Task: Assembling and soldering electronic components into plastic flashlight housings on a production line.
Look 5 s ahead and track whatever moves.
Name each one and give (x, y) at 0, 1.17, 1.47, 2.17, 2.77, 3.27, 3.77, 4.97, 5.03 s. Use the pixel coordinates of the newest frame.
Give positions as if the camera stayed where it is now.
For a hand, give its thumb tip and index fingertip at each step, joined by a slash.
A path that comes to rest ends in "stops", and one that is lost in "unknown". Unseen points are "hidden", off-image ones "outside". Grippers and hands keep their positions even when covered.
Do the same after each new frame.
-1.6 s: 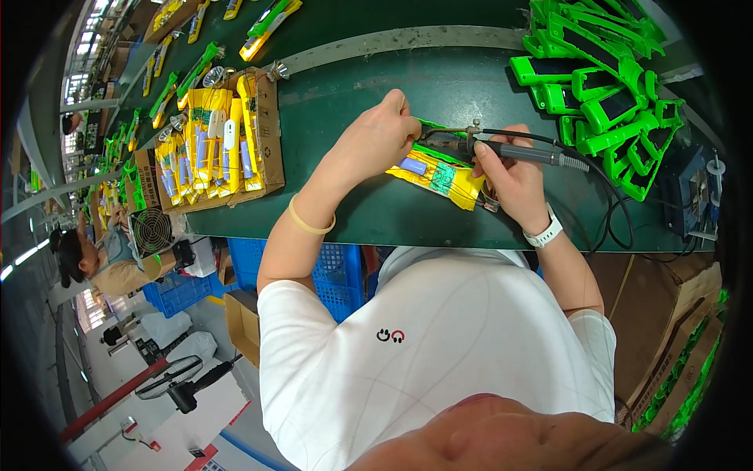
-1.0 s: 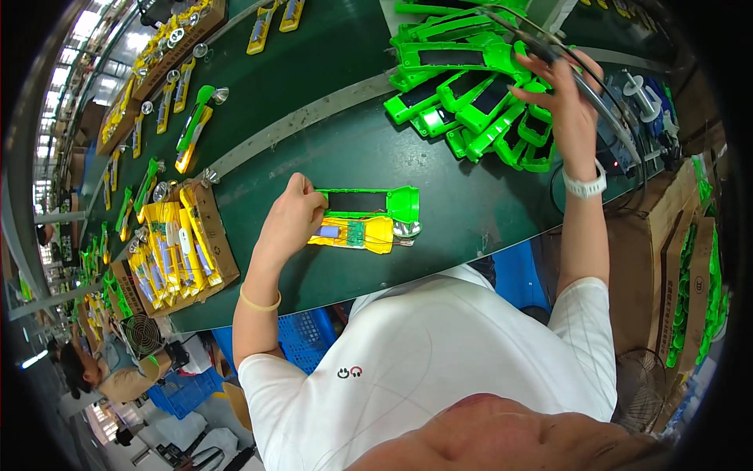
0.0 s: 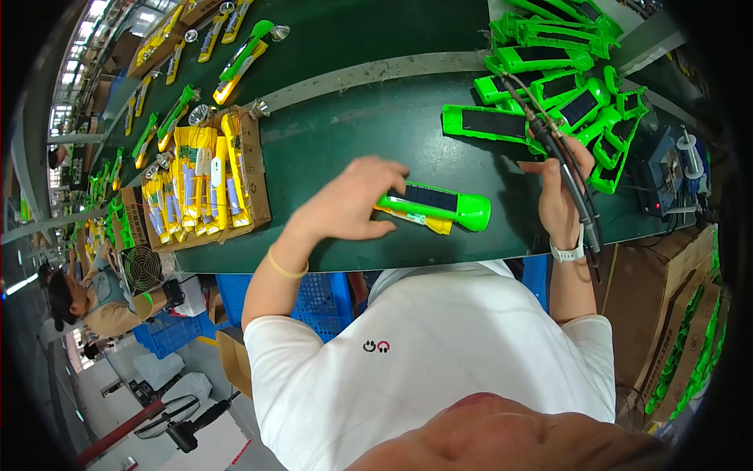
soldering iron: (560, 165) (515, 144) (517, 137) (540, 187) (526, 194) (531, 189) (534, 190) (548, 190) (553, 188)
green flashlight housing with solar panel: (434, 201) (319, 30) stops
yellow flashlight housing with battery and circuit: (414, 217) (318, 46) stops
green flashlight housing with solar panel: (489, 124) (427, 123) (426, 140) stops
yellow flashlight housing with battery and circuit: hidden outside (413, 178) (423, 175) (423, 173) (420, 173) (417, 172) (429, 171) (431, 172)
left hand: (391, 215)/(398, 189) (317, 4)/outside (376, 182)/(382, 148) (426, 192)/(428, 181) (416, 181)/(416, 175) (415, 181)/(414, 175) (397, 201)/(386, 193) (420, 188)/(425, 182) (422, 188)/(424, 181)
right hand: (551, 160)/(561, 136) (505, 148)/(503, 131) (510, 132)/(502, 119) (526, 181)/(536, 168) (495, 192)/(510, 180) (508, 186)/(516, 175) (512, 187)/(520, 176) (532, 179)/(536, 174) (539, 179)/(541, 173)

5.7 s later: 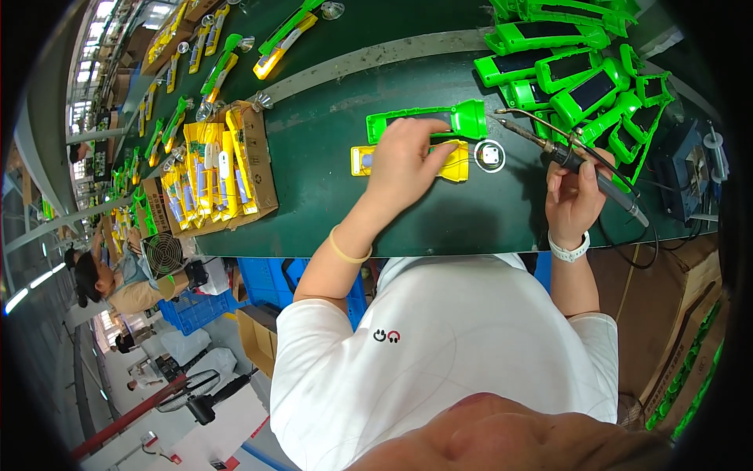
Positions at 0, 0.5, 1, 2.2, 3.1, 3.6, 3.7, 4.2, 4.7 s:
soldering iron: (593, 177) (563, 154) (548, 144) hidden (506, 153) (527, 155) (552, 163) (702, 129) (652, 47)
green flashlight housing with solar panel: (428, 122) (435, 133) (444, 133) (445, 149) (417, 149) (420, 150) (430, 151) (447, 156) (427, 161)
yellow flashlight housing with battery and circuit: (412, 160) (412, 160) (412, 160) (418, 181) (414, 179) (419, 178) (419, 176) (412, 179) (318, 31)
green flashlight housing with solar panel: hidden hidden hidden hidden hidden hidden hidden (578, 11) (543, 15)
left hand: (441, 146)/(440, 139) (440, 142)/(440, 137) (442, 138)/(441, 135) (448, 153)/(440, 149) (394, 146)/(395, 143) (393, 146)/(397, 142) (394, 146)/(398, 142) (387, 149)/(389, 146) (395, 127)/(395, 119)
right hand: (587, 164)/(585, 153) (529, 148)/(543, 136) (508, 143)/(524, 133) unknown

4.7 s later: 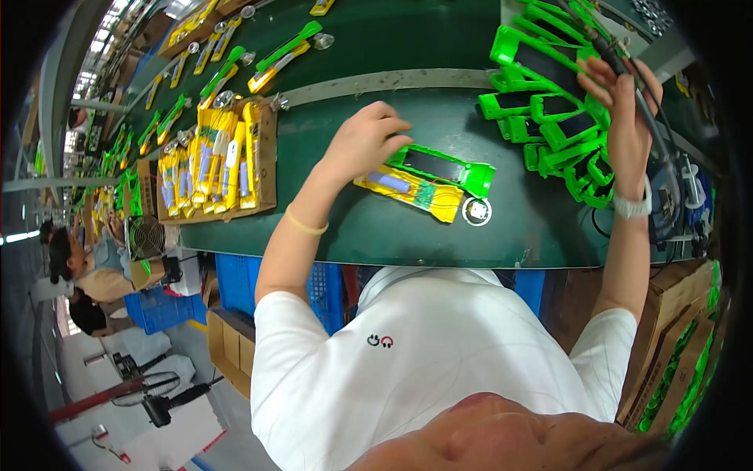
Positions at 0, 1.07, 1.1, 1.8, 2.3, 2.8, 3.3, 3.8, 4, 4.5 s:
soldering iron: (629, 88) (514, 174) (514, 173) (516, 172) (555, 190) (523, 212) stops
green flashlight housing with solar panel: (440, 167) (352, 42) stops
green flashlight housing with solar panel: (545, 64) (440, 135) (438, 134) (463, 147) (434, 150) stops
yellow flashlight housing with battery and circuit: outside outside outside (396, 136) (421, 185) stops
left hand: (405, 145)/(404, 138) (369, 30)/(360, 17) (372, 21)/(360, 8) (370, 144)/(382, 111) (415, 194)/(419, 181) (417, 192)/(418, 186) (416, 191)/(417, 184) (412, 189)/(408, 179) (393, 202)/(389, 192) (412, 200)/(421, 192)
right hand: (617, 75)/(615, 55) (496, 169)/(500, 155) (496, 170)/(499, 156) (499, 162)/(498, 149) (545, 178)/(546, 163) (497, 204)/(509, 198) (498, 205)/(508, 197) (510, 204)/(517, 198) (511, 205)/(518, 199) (503, 206)/(513, 202)

